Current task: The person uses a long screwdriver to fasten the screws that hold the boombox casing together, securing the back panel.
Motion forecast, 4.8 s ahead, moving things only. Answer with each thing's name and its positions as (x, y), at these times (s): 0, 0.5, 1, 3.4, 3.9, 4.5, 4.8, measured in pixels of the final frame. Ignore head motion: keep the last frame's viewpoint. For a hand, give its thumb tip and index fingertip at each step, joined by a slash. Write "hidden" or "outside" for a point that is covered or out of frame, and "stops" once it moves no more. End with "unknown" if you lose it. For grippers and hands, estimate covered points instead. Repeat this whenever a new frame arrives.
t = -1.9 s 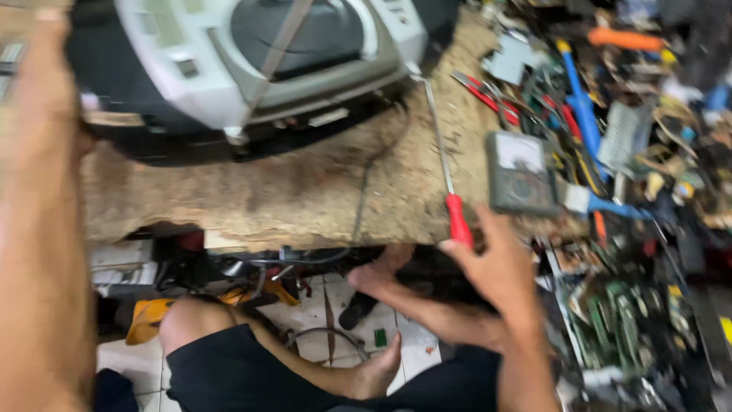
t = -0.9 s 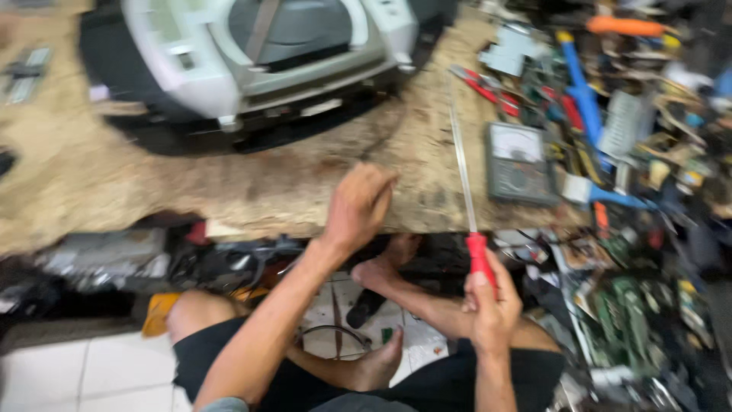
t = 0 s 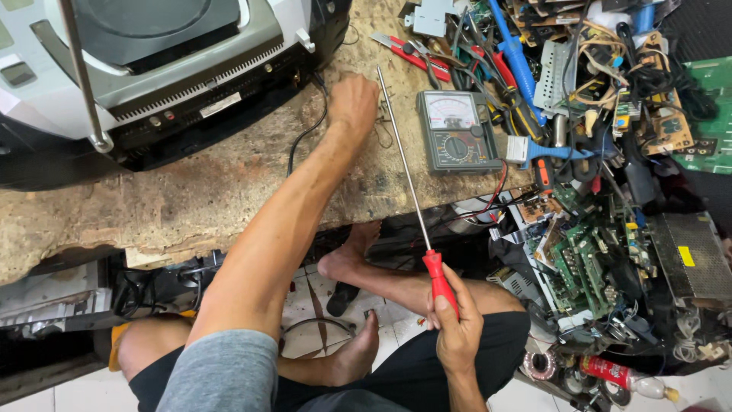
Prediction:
long red-handled screwdriver: (415, 199) (417, 215) (335, 262) (331, 196) (270, 221) (259, 230) (260, 235)
silver and black boombox: (143, 63) (143, 63) (143, 63) hidden hidden (105, 51) (107, 62)
small metal screw: hidden hidden (222, 145) (185, 49) hidden hidden hidden
left hand: (371, 91)/(359, 99) (329, 125)/(331, 108) (221, 147)/(217, 137) unknown
right hand: (442, 297)/(444, 266) (450, 338)/(456, 299) (409, 358)/(404, 321) (400, 297)/(401, 258) (349, 321)/(348, 279) (334, 327)/(333, 287) (326, 324)/(327, 286)

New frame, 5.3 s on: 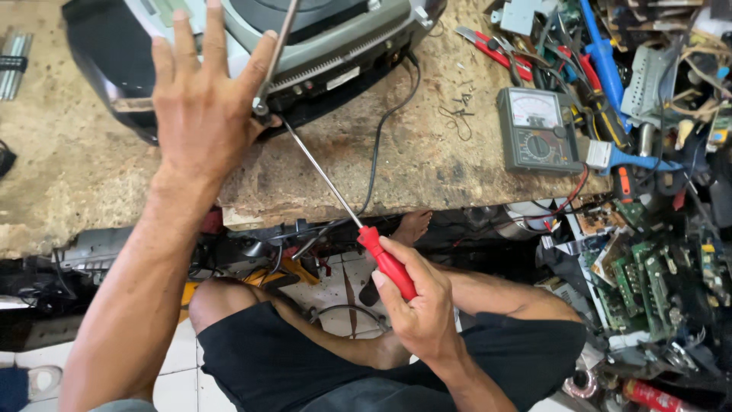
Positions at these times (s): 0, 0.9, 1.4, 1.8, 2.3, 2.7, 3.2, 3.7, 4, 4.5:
silver and black boombox: (257, 37) (245, 29) (245, 29) (245, 29) (268, 1) (267, 7) (256, 12) (280, 12) (281, 17) (250, 11)
left hand: (272, 109)/(270, 31) (325, 183)/(321, 180) (318, 169)/(329, 172) unknown
right hand: (380, 276)/(381, 241) (370, 297)/(371, 255) (370, 292)/(377, 252) (367, 282)/(379, 246) (376, 271)/(382, 242) (373, 274)/(378, 242) (389, 251)/(373, 239) (367, 269)/(375, 241) (385, 249)/(376, 235) (368, 268)/(374, 237)

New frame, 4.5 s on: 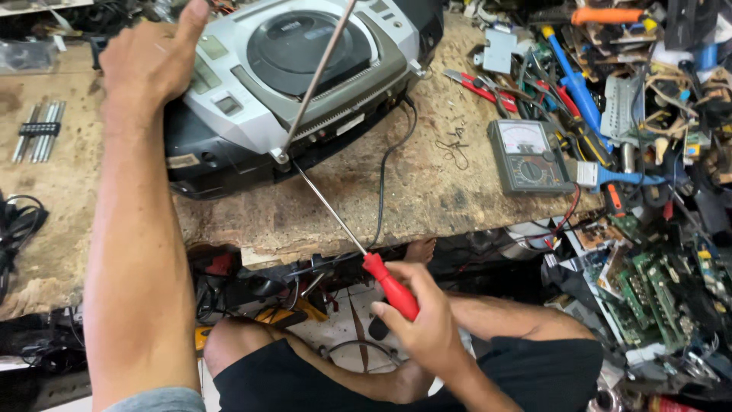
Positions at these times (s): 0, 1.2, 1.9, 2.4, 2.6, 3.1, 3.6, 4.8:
long red-handled screwdriver: (348, 231) (346, 230) (354, 226) (353, 230) (350, 232) (356, 222) (358, 223) (483, 279)
left hand: (205, 1)/(189, 57) (256, 1)/(211, 39) outside/(205, 53) (256, 7)/(209, 29) (265, 18)/(216, 47) (263, 13)/(211, 42) (264, 17)/(209, 48) (463, 136)/(453, 144)
right hand: (385, 295)/(388, 265) (376, 288)/(376, 262) (389, 288)/(388, 260) (382, 286)/(379, 258) (377, 294)/(383, 261) (387, 278)/(386, 251) (388, 279)/(388, 250) (509, 368)/(509, 337)

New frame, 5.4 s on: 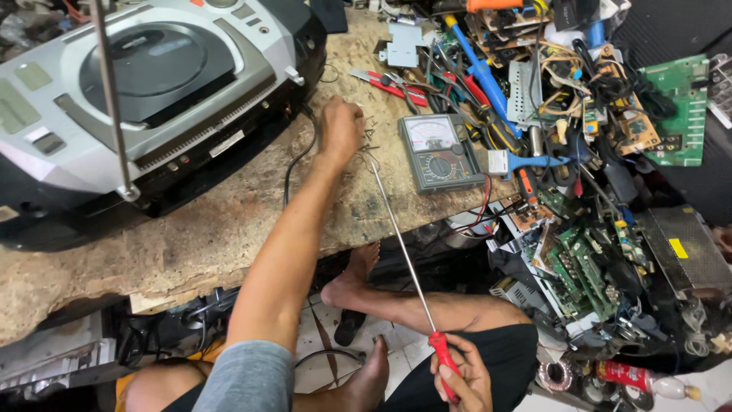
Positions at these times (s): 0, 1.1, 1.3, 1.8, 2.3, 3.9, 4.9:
long red-handled screwdriver: (419, 288) (344, 296) (347, 299) (349, 303) (369, 289) (358, 251) (400, 279)
silver and black boombox: (143, 105) (143, 105) (143, 105) (143, 105) (143, 105) hidden (132, 116)
small metal screw: hidden (232, 199) (230, 203) (226, 215) (275, 173) (259, 122) hidden
left hand: (359, 120)/(362, 122) (223, 209)/(223, 200) (224, 206)/(224, 200) (226, 209)/(223, 208) (248, 183)/(247, 177) unknown
right hand: (444, 367)/(443, 338) (399, 374)/(398, 342) (405, 375)/(404, 343) (409, 376)/(404, 344) (433, 373)/(417, 343) (413, 348)/(411, 301) (454, 372)/(451, 330)

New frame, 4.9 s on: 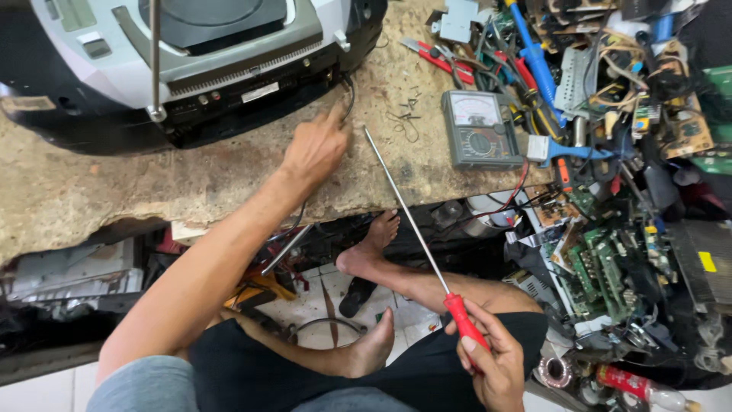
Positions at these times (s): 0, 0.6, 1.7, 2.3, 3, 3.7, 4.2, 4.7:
long red-handled screwdriver: (424, 246) (425, 239) (414, 239) (380, 240) (380, 241) (383, 203) (368, 155) (372, 161)
silver and black boombox: (194, 48) (194, 48) (194, 48) (194, 48) (194, 48) (182, 34) (176, 34) (169, 33)
small metal screw: hidden hidden hidden (306, 118) (309, 119) (311, 72) (288, 14) hidden
left hand: (341, 133)/(341, 127) (334, 132)/(334, 128) (321, 120)/(322, 118) (307, 116)/(305, 109) (309, 117)/(306, 108) (231, 41)/outside unknown
right hand: (467, 338)/(467, 300) (467, 337)/(466, 301) (457, 344)/(455, 305) (434, 333)/(429, 297) (433, 329)/(427, 298) (436, 303)/(436, 268) (426, 260)/(426, 223) (421, 248)/(422, 215)

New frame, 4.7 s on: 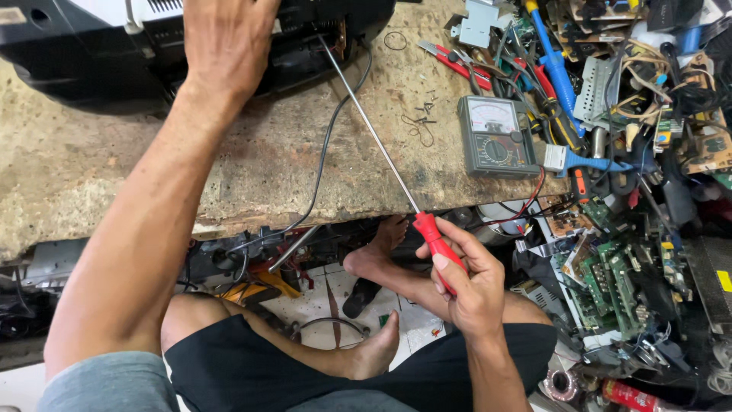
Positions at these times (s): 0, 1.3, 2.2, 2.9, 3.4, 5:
long red-handled screwdriver: (389, 165) (381, 161) (383, 157) (378, 154) (378, 149) (378, 161)
silver and black boombox: (192, 29) (210, 40) stops
left hand: (235, 15)/outside (281, 57)/(311, 32) (352, 102)/(355, 105) (353, 104)/(351, 107) (353, 105)/(349, 107) outside
right hand: (436, 256)/(437, 222) (407, 211)/(406, 186) (406, 219)/(422, 192) (401, 217)/(419, 192) (426, 199)/(412, 187) (392, 222)/(402, 199)

